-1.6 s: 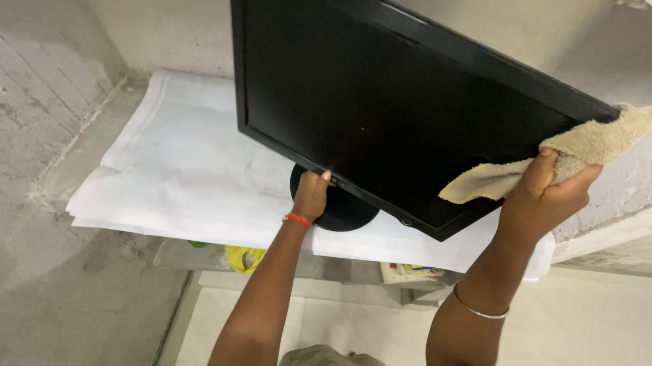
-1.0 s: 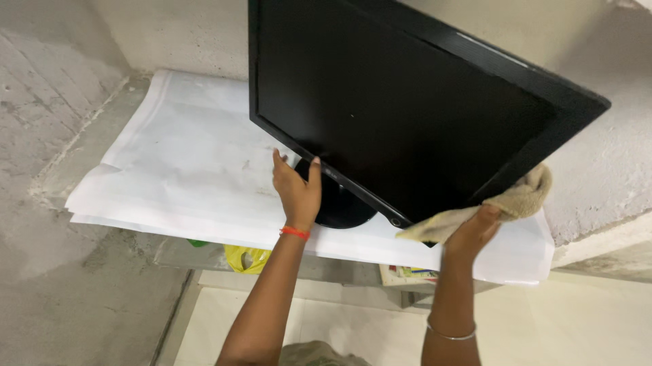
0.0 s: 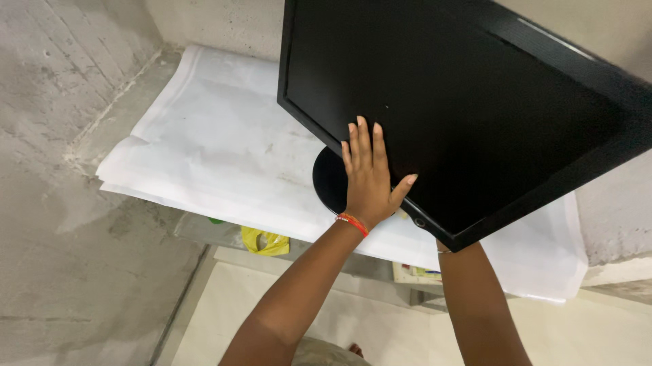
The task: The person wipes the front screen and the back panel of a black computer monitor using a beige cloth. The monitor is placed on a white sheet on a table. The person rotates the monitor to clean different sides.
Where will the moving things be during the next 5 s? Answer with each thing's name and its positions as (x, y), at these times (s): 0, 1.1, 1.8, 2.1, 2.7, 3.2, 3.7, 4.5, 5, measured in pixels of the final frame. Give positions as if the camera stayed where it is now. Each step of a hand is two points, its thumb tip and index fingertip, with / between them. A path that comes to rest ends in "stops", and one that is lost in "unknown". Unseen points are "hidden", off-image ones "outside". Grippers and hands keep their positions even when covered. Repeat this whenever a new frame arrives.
black computer monitor: (443, 112) (453, 116) (485, 132) (490, 135) (500, 146) (457, 129) (432, 110) (453, 103) (470, 112)
beige cloth: hidden hidden hidden hidden hidden (410, 207) (405, 207) (414, 207) (598, 168)
left hand: (415, 176)/(373, 127) (402, 191)/(384, 130) (506, 302)/(473, 168) (516, 290)/(477, 180) (487, 301)/(471, 183) (354, 227)/(374, 175) (291, 127)/(288, 105) (296, 101)/(266, 64) (437, 71)/(412, 7)
right hand: (469, 163)/(432, 157) (427, 160)/(397, 146) (429, 194)/(402, 184) (432, 199)/(405, 189) (449, 202)/(426, 193) (440, 154)/(426, 147) (415, 196)/(411, 188) (419, 192)/(429, 192) (549, 158)/(616, 160)

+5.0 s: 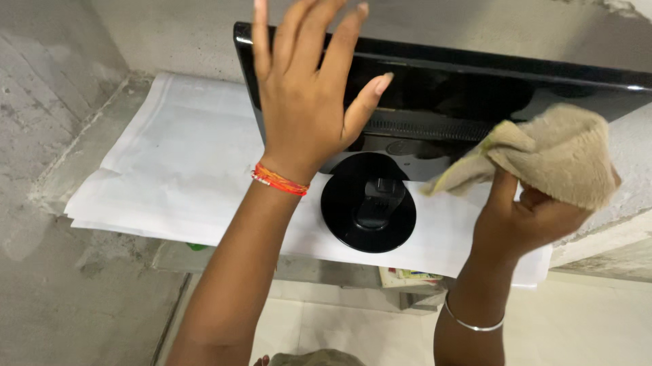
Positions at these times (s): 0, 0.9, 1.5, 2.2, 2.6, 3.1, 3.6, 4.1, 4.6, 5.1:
black computer monitor: (418, 112) (428, 104) (433, 106) (428, 112) (431, 106) (443, 104) (433, 90) (398, 115) (390, 117) (410, 108)
beige cloth: (540, 155) (596, 92) (439, 120) (520, 165) (492, 103) (621, 93) (501, 109) (328, 166) (330, 187) (469, 152)
left hand: (383, 76)/(356, 20) (391, 128)/(360, 33) (392, 115)/(356, 31) (394, 112)/(355, 36) (399, 113)/(361, 33) (399, 115)/(364, 35) (415, 110)/(368, 24) (406, 71)/(296, 87) (363, 85)/(314, 21) (383, 104)/(334, 24)
right hand: (498, 149)/(554, 147) (539, 111)/(623, 61) (361, 138)/(408, 80) (496, 170)/(547, 156) (405, 108)/(431, 97) (597, 101)/outside (430, 103)/(529, 81) (264, 158)/(269, 118) (288, 182)/(288, 158) (414, 139)/(491, 127)

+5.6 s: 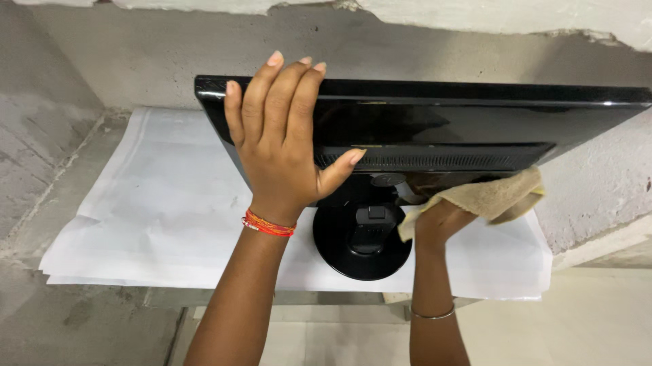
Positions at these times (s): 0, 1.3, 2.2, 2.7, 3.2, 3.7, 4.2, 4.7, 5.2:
beige cloth: (484, 198) (421, 228) (421, 232) (422, 221) (416, 220) (408, 217) (407, 222) (414, 231) (348, 235)
left hand: (364, 146)/(318, 68) (358, 138)/(319, 75) (354, 122)/(324, 69) (344, 124)/(317, 70) (340, 125)/(317, 71) (344, 131)/(317, 70) (345, 132)/(317, 73) (341, 131)/(311, 73) (337, 130)/(308, 75)
right hand: (451, 183)/(490, 177) (450, 208)/(442, 199) (436, 213)/(439, 208) (425, 207)/(431, 206) (406, 219)/(416, 203) (395, 229)/(400, 196) (405, 226)/(413, 201) (405, 233)/(414, 224) (309, 247)/(328, 222)

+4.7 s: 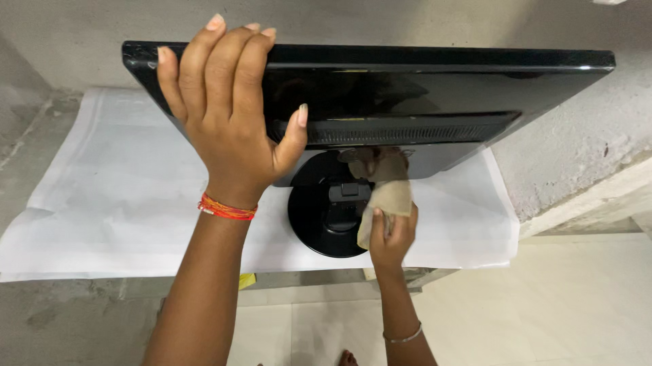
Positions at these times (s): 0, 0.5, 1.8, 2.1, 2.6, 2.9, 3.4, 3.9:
black computer monitor: (365, 114) (364, 113) (348, 114) stops
beige cloth: (387, 206) (322, 213) (310, 217) (308, 216) (314, 220) (314, 220) (305, 216) (311, 215)
left hand: (304, 99)/(268, 35) (300, 99)/(265, 37) (287, 100)/(252, 38) (286, 102)/(250, 38) (289, 102)/(255, 40) stops
right hand: (378, 209)/(387, 199) (283, 227)/(301, 201) (268, 226)/(277, 202) (268, 227)/(269, 218) (272, 228)/(292, 199) (275, 229)/(293, 202) (267, 230)/(271, 215) (272, 223)/(289, 183)

